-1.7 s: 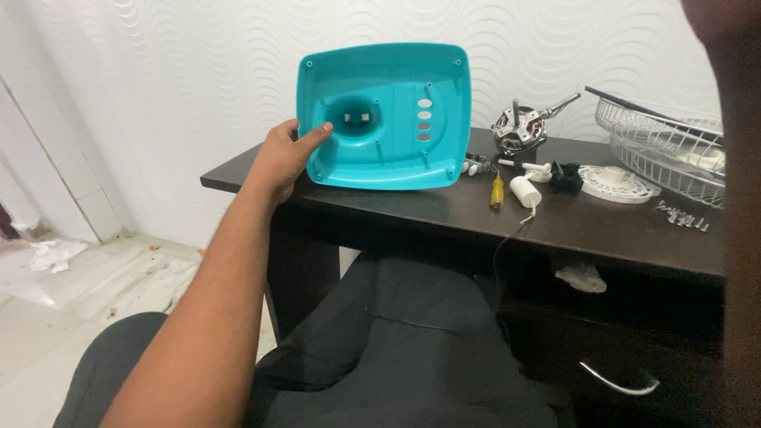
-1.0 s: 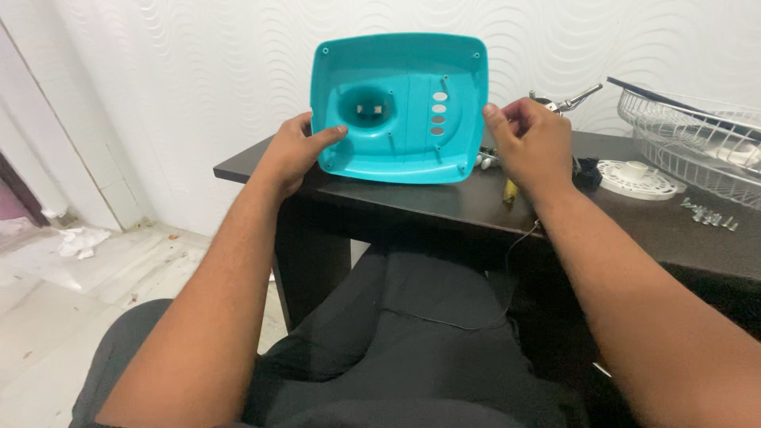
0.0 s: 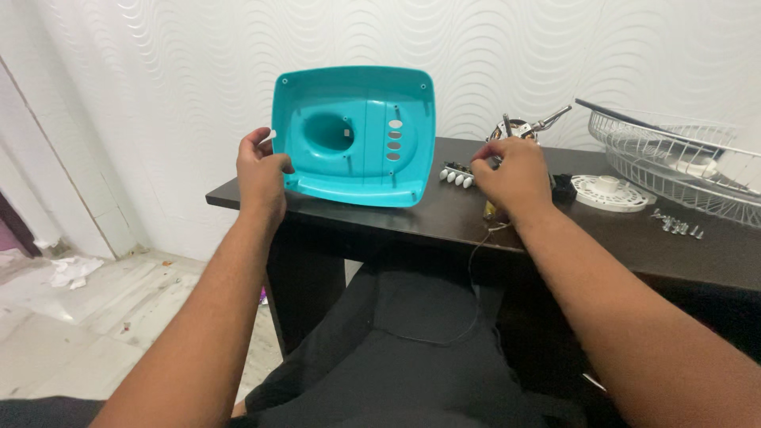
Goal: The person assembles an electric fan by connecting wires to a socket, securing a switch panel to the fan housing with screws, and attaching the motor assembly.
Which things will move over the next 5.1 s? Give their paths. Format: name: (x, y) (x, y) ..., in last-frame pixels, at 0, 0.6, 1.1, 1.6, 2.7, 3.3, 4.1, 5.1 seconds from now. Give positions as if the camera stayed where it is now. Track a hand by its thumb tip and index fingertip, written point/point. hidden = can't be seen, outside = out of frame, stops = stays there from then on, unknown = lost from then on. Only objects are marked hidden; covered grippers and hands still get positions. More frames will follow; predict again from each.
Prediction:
switch panel with white push buttons: (458, 175) (452, 178) (447, 175) (452, 180) (370, 126) (362, 151) (350, 154) (353, 158)
left hand: (288, 162)/(269, 130) (285, 154)/(275, 132) (278, 156)/(257, 129) (374, 154)/(349, 108) (334, 119)/(351, 127) (352, 156)/(354, 143) (346, 166)/(339, 136) (346, 162)/(341, 139)
right hand: (480, 163)/(479, 161) (470, 187)/(469, 183) (456, 186)/(446, 169) (466, 180)/(459, 175) (400, 109)/(391, 105) (388, 148)/(378, 131) (361, 176)/(365, 146) (353, 169)/(364, 151)

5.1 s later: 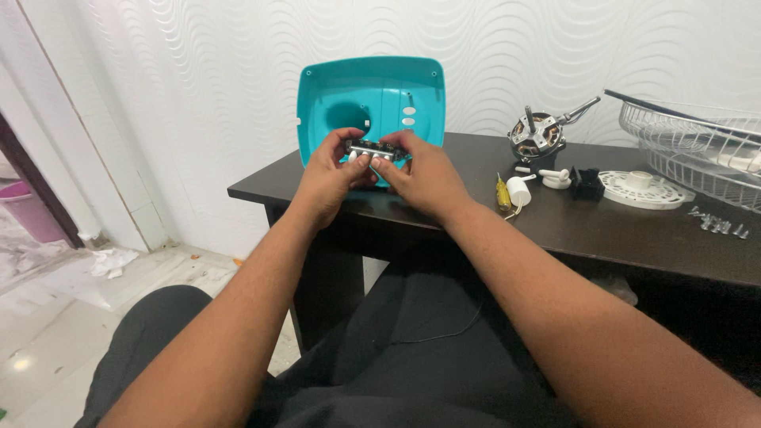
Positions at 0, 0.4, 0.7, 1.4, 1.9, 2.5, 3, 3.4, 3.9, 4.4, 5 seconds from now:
switch panel with white push buttons: (373, 152) (377, 151) (379, 152) (384, 162) (385, 165) (385, 163) (385, 163) (384, 164) (381, 164) (380, 163) (386, 166)
left hand: (367, 157)/(362, 135) (364, 159)/(366, 130) (366, 160)/(365, 138) (364, 163)/(368, 145) (363, 164)/(372, 148) (365, 163)/(374, 148) (364, 160)/(370, 143) (362, 156)/(373, 149) stops
right hand: (374, 163)/(385, 146) (372, 166)/(385, 146) (372, 168)/(383, 141) (370, 177)/(374, 158) (369, 173)/(374, 162) (370, 172)/(378, 159) (369, 175)/(376, 164) stops

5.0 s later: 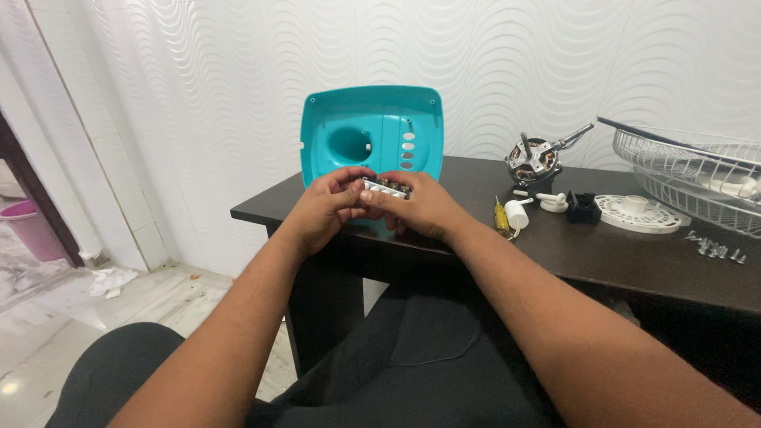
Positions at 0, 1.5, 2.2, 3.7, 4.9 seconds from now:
left hand: (361, 181)/(372, 174) (363, 179)/(373, 175) (374, 189)/(374, 176) (375, 182)/(375, 175) (365, 182)/(375, 177)
right hand: (365, 193)/(371, 188) (365, 195)/(369, 199) (375, 193)/(371, 195) (373, 180)/(371, 191) (370, 188)/(377, 197)

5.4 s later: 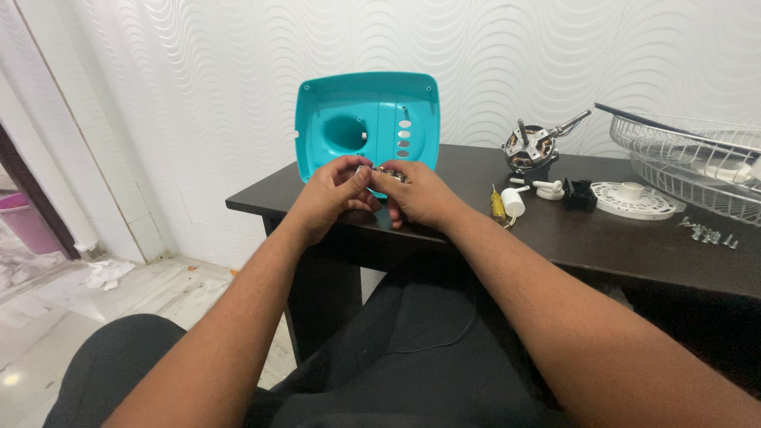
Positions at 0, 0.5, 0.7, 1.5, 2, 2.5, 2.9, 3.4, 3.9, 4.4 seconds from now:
switch panel with white push buttons: (383, 174) (380, 175) (386, 175) (381, 176) (377, 172) (373, 160) (383, 144) (389, 151) (387, 144) (403, 145)
left hand: (366, 169)/(371, 166) (370, 174)/(371, 166) (365, 164)/(372, 165) (361, 169)/(364, 162) (364, 181)/(365, 157) (354, 160)/(345, 145) (375, 142)/(374, 137) (374, 139)/(379, 142) (382, 147)/(381, 140) (388, 152)/(394, 150)
right hand: (370, 174)/(370, 187) (371, 176)/(370, 184) (369, 174)/(371, 182) (365, 180)/(381, 181) (378, 188)/(382, 156) (382, 166)/(388, 156) (394, 153)/(386, 160) (395, 168)/(392, 166) (380, 174)/(396, 153) (381, 168)/(415, 155)

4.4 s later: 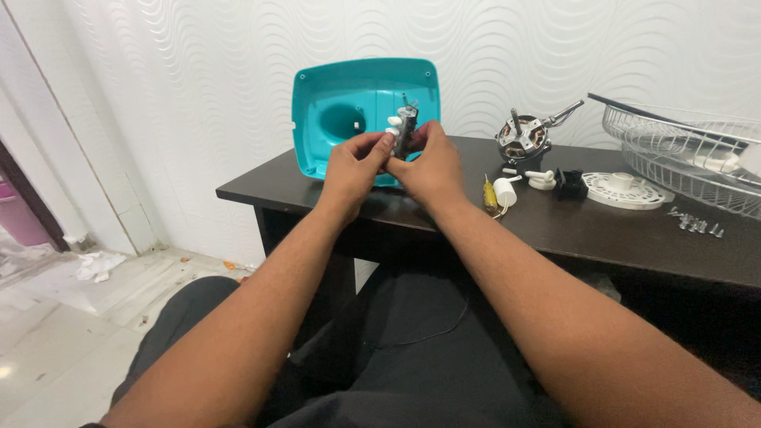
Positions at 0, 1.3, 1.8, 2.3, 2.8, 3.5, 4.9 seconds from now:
teal plastic fan base housing: (366, 124) (379, 129) (375, 135) stops
left hand: (388, 139)/(393, 137) (436, 80)/(401, 75) (408, 120)/(393, 98) (394, 122)/(397, 102) (399, 122)/(393, 99) (399, 126)/(396, 96) (399, 126)/(389, 94)
right hand: (380, 155)/(414, 142) (406, 146)/(423, 143) (405, 144)/(420, 133) (411, 146)/(419, 141) (403, 147)/(423, 133) (398, 146)/(420, 143) (410, 146)/(450, 121)

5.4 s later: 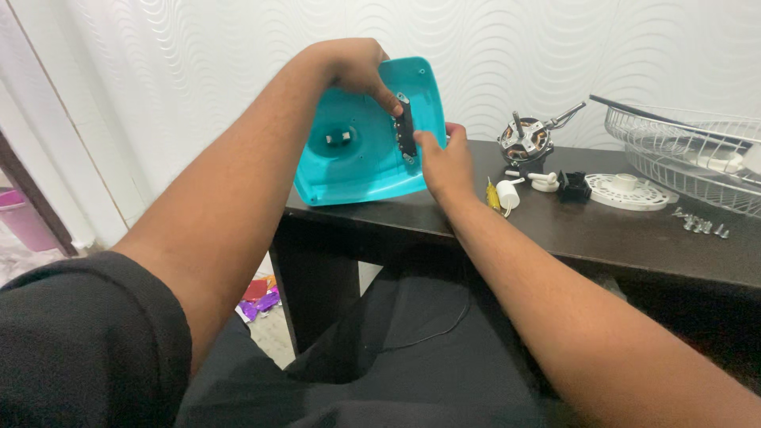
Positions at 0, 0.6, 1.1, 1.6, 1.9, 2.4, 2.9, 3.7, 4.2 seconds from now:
teal plastic fan base housing: (369, 133) (319, 146) (249, 208) (349, 303) (353, 303) (341, 289) (348, 299) (355, 317) (367, 327)
switch panel with white push buttons: (404, 128) (361, 126) (272, 119) (358, 230) (361, 228) (328, 224) (344, 231) (344, 258) (364, 255)
left hand: (390, 118)/(379, 85) (350, 123)/(323, 81) (217, 118)/(185, 113) (327, 223)/(314, 226) (333, 214)/(288, 139) (353, 214)/(342, 186) (364, 230)/(360, 186) (363, 247)/(367, 219) (381, 249)/(376, 220)
right hand: (420, 131)/(441, 127) (371, 152)/(409, 118) (332, 138)/(391, 66) (374, 235)/(415, 199) (375, 235)/(420, 198) (346, 225)/(389, 173) (366, 236)/(406, 194) (365, 252)/(406, 222) (381, 250)/(421, 227)

